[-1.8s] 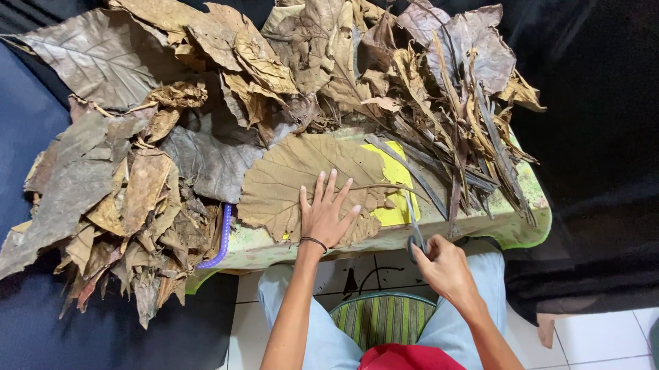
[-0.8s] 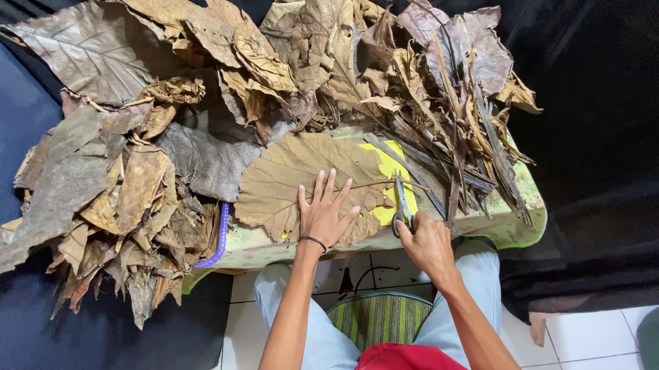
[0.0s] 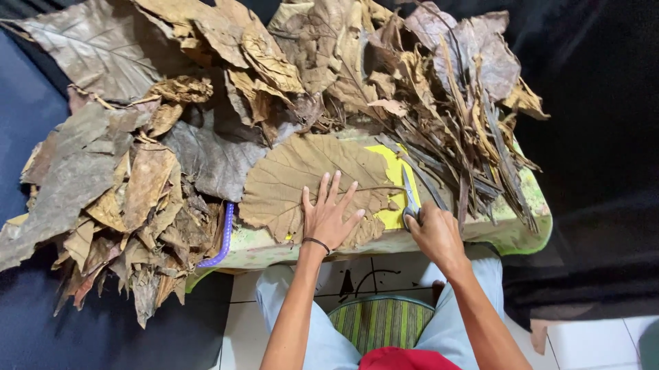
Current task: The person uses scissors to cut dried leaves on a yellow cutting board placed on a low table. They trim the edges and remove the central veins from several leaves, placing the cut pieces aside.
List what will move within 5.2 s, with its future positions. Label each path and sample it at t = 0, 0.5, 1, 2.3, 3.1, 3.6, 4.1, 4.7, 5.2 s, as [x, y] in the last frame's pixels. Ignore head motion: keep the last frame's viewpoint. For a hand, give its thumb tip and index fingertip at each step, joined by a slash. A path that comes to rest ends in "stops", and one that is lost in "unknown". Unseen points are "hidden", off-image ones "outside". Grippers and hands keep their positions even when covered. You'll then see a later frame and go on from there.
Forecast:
grey-handled scissors: [410, 197] [410, 190] [412, 194] [412, 194] [412, 194] [410, 193] [425, 189] [428, 192] [424, 189]
right hand: [407, 218]/[421, 224] [409, 213]/[420, 215] [438, 187]/[442, 184] [485, 133]/[482, 142] [482, 143]/[485, 137] [412, 215]/[426, 219] [448, 207]/[450, 206] [448, 203]/[456, 202] [442, 199]/[446, 199]

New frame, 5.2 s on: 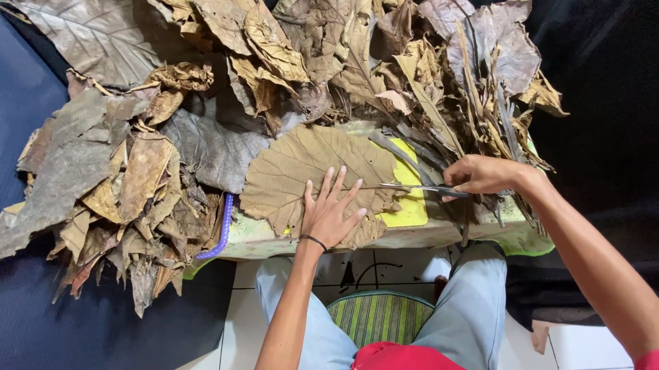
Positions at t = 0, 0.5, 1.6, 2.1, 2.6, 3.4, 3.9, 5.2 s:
grey-handled scissors: [428, 188] [418, 187] [396, 189] [396, 185] [397, 186] [390, 187] [376, 189] [377, 189]
left hand: [365, 211]/[361, 182] [365, 211]/[362, 183] [365, 213]/[352, 177] [365, 213]/[350, 176] [365, 215]/[349, 176] [343, 209]/[318, 180] [346, 216]/[317, 184] [346, 217]/[316, 184]
right hand: [447, 199]/[451, 199] [437, 195]/[435, 194] [419, 198]/[423, 194] [420, 191]/[431, 187] [417, 195]/[423, 187] [410, 196]/[417, 187] [397, 198]/[407, 189] [397, 197]/[406, 188]

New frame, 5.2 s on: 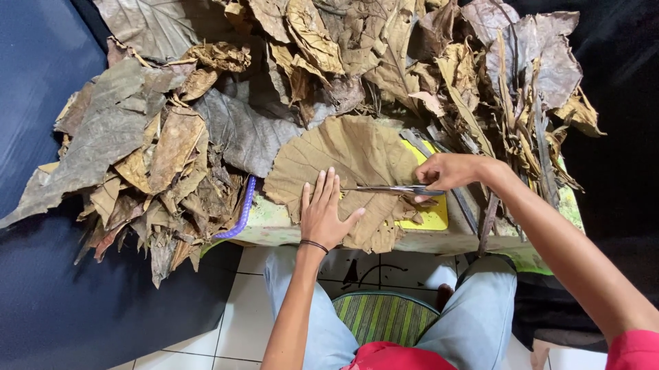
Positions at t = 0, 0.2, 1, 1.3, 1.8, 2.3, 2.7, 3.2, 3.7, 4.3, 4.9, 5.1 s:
grey-handled scissors: [398, 189] [403, 192] [403, 192] [402, 190] [390, 190] [386, 189] [382, 190] stops
broad flat tan dried leaf: [342, 184] [342, 185] [342, 187] [342, 185] [342, 186] [342, 187] [343, 186] [344, 187] [350, 187] [354, 188] stops
left hand: [364, 213]/[338, 178] [364, 213]/[337, 177] [365, 210]/[364, 181] [366, 207]/[364, 179] [369, 210]/[343, 168] [370, 210]/[340, 166] [370, 211]/[340, 165] [371, 212]/[339, 165] [346, 211]/[316, 187] [352, 218]/[319, 190] stops
right hand: [418, 199]/[428, 192] [426, 202]/[433, 197] [426, 208]/[445, 188] [420, 203]/[434, 192] [405, 201]/[421, 193] [399, 199]/[413, 189] [396, 200]/[411, 190] [388, 199]/[400, 189] [394, 198]/[410, 187] [391, 199]/[405, 187] [390, 199]/[403, 186] [397, 201]/[409, 188]

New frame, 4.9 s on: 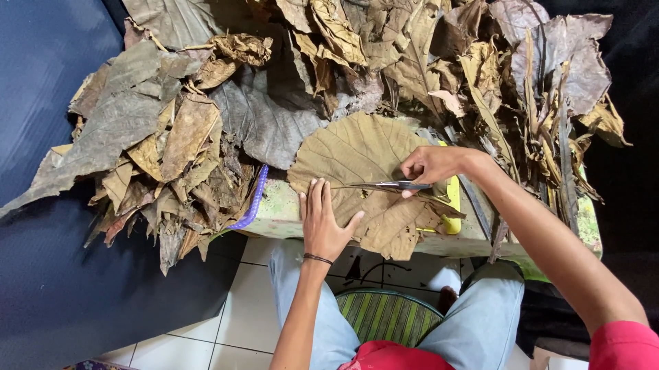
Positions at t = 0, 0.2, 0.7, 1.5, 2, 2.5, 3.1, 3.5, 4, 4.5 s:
grey-handled scissors: [387, 186] [391, 187] [375, 186] [381, 184] [372, 183] [369, 183] [362, 183] [361, 185] [352, 184] [350, 184]
left hand: [362, 214]/[328, 184] [363, 216]/[329, 183] [363, 216]/[328, 183] [372, 216]/[337, 178] [364, 214]/[318, 182] [363, 218]/[311, 183] [365, 222]/[304, 180] [365, 225]/[304, 179] [364, 226]/[301, 178] [360, 226]/[301, 175]
right hand: [403, 199]/[417, 186] [409, 201]/[422, 188] [387, 197]/[402, 182] [395, 195]/[408, 182] [387, 196]/[401, 181] [385, 195]/[398, 179] [381, 197]/[394, 179] [374, 193]/[389, 179] [365, 194]/[381, 173] [364, 196]/[377, 178]

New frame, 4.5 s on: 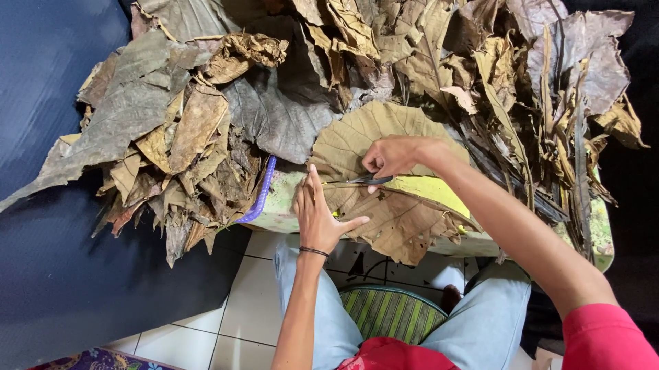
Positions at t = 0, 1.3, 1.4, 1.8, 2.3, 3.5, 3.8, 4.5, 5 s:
grey-handled scissors: [358, 181] [429, 188] [430, 187] [455, 203] [505, 211] [501, 212] [497, 208] [492, 207] [477, 202]
broad flat tan dried leaf: [387, 180] [382, 163] stops
left hand: [368, 224]/[310, 171] [378, 201]/[370, 180] [388, 206]/[372, 177] [390, 209]/[373, 179] [395, 212]/[378, 178] stops
right hand: [373, 193]/[386, 175] [457, 203]/[470, 198] [456, 203]/[470, 197] [485, 217]/[497, 214] [521, 233]/[548, 232] [507, 226]/[530, 231] [503, 223]/[527, 226] [499, 219]/[519, 226] [488, 215]/[505, 221]

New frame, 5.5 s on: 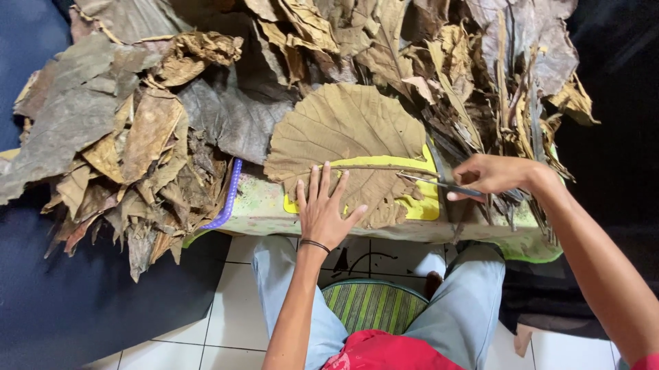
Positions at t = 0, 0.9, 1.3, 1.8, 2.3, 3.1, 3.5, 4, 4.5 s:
grey-handled scissors: [440, 184] [429, 181] [428, 179] [428, 179] [429, 176] [419, 173] [418, 176] [418, 175] [409, 169]
right hand: [449, 198]/[470, 199] [443, 192]/[463, 191] [444, 190]/[466, 187] [444, 192]/[464, 186] [448, 187]/[467, 183] [441, 184]/[463, 175] [448, 184]/[455, 187] [441, 178]/[437, 184] [436, 169]/[439, 173]

